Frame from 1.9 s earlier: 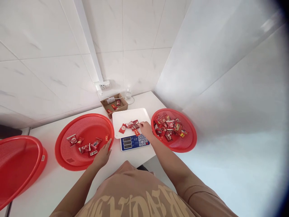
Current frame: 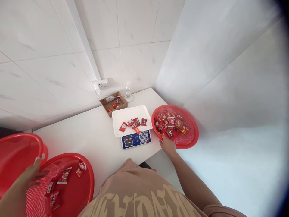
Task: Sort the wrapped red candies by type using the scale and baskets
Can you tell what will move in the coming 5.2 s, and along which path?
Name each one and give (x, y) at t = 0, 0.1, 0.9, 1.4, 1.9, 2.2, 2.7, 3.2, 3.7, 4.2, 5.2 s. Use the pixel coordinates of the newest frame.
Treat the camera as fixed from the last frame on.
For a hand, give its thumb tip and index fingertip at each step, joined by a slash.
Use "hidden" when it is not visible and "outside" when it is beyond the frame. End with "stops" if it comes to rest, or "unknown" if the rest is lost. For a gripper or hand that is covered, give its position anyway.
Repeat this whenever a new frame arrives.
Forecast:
red plastic mesh basket: hidden (25, 152) (88, 149) stops
small orange-red candy: (137, 130) (137, 130) (137, 130) (137, 130) (137, 130) (136, 129) (139, 126) (126, 127) (111, 127) (96, 151) (96, 151)
flat red candy packet with white logo: (123, 127) (123, 127) (123, 127) (123, 125) (109, 136) (99, 144) hidden hidden hidden hidden hidden
red and white wrapped candy: (130, 123) (130, 123) (130, 123) (130, 123) (130, 123) (130, 122) (122, 124) (96, 140) (95, 136) stops
dark red wrapped candy: (136, 122) (136, 122) (136, 122) (136, 122) (136, 122) (136, 122) (136, 122) (136, 122) (131, 125) (125, 129) hidden
small dark red square candy: (144, 122) (144, 122) (144, 122) (144, 122) (144, 122) (144, 122) (144, 122) (144, 122) (144, 120) (134, 121) (110, 147)
right hand: (161, 140)/(161, 137) (161, 140)/(161, 137) (161, 140)/(162, 137) (161, 140)/(162, 137) (157, 136)/(157, 130) (135, 130)/(136, 127) (138, 127)/(138, 124) (131, 131)/(127, 127) (132, 125)/(131, 119) (137, 124)/(135, 122) (126, 128)/(125, 119)

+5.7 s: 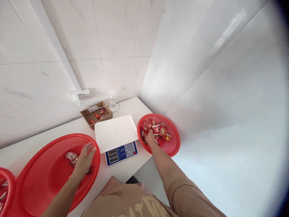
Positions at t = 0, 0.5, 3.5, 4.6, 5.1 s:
white candy packet with red characters: hidden hidden hidden (104, 155) (85, 160)
red candy packet with gold lettering: hidden hidden hidden (113, 158) (95, 160)
left hand: (95, 147)/(93, 142) (103, 147)/(103, 145) (110, 149)/(108, 146) (111, 155)/(109, 151) (90, 160)/(89, 160)

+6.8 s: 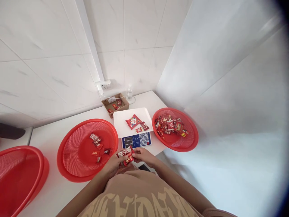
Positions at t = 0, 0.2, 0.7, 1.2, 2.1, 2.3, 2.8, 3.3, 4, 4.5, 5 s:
white candy packet with red characters: (124, 153) (124, 151) (121, 151) (124, 150) (127, 147) (125, 149) (125, 149) (127, 150) (125, 152) stops
red candy packet with gold lettering: (128, 160) (129, 157) (127, 157) (129, 156) (133, 154) (131, 155) (130, 155) (132, 156) (129, 158) stops
small red and white candy: (139, 130) (139, 130) (134, 129) stops
dark red wrapped candy: (144, 126) (144, 126) (144, 126) (144, 126) (144, 126) (144, 126) (144, 126) (144, 126) (144, 126) (140, 124) (153, 125)
left hand: (129, 155)/(127, 152) (129, 154)/(126, 151) (127, 154)/(125, 151) (129, 152)/(126, 150) (130, 150)/(129, 149) (128, 150)/(128, 150) (127, 149)/(127, 150) (129, 150)/(129, 151) (126, 153)/(126, 152) stops
right hand: (131, 154)/(132, 154) (137, 142)/(136, 140) (138, 128)/(135, 125) (128, 142)/(127, 145) (148, 136)/(146, 135) (161, 131)/(161, 129) (163, 132)/(161, 132) (159, 132)/(158, 131) (142, 126)/(142, 122) (141, 125)/(142, 123) (154, 127)/(155, 126)

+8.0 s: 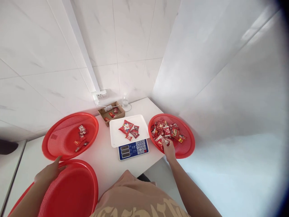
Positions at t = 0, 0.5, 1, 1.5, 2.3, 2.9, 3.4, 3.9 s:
red plastic mesh basket: (63, 194) (74, 173) (82, 155) stops
large red candy pouch with cartoon: (126, 127) (126, 127) (126, 127) (127, 126) (87, 152) stops
small red and white candy: (129, 137) (129, 137) (129, 137) (129, 137) (129, 137) (113, 136) (97, 134) hidden
dark red wrapped candy: (135, 133) (135, 133) (135, 133) (135, 133) (135, 133) (134, 132) (101, 140) hidden
small dark red square candy: (136, 128) (136, 128) (136, 128) (136, 128) (136, 128) (132, 125) (106, 135) (93, 139)

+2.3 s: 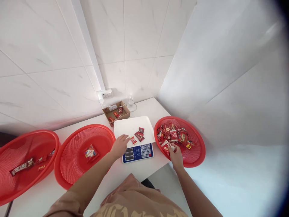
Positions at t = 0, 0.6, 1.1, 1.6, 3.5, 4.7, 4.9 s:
white candy packet with red characters: (171, 146) (170, 146) (171, 146) (171, 147) (125, 154) (121, 157) (118, 157)
red candy packet with gold lettering: (166, 148) (166, 148) (166, 148) (166, 149) (127, 120) stops
small red and white candy: (133, 140) (116, 138) (101, 135) hidden (97, 147) stops
dark red wrapped candy: (140, 136) (138, 134) (105, 142) hidden (108, 146) stops
small dark red square candy: (141, 130) (137, 129) (110, 137) (96, 139) stops
small maroon wrapped candy: hidden hidden hidden hidden hidden (154, 128) (122, 134)
small bright red candy: hidden hidden hidden hidden hidden (149, 134) (142, 133)
left hand: (124, 144)/(131, 139) (138, 138)/(141, 138) (107, 135)/(105, 135) unknown
right hand: (169, 145)/(172, 144) (170, 145)/(171, 145) (169, 146)/(172, 145) (169, 146)/(172, 145) (159, 138)/(158, 140) (151, 129)/(150, 133) (140, 128)/(142, 133)

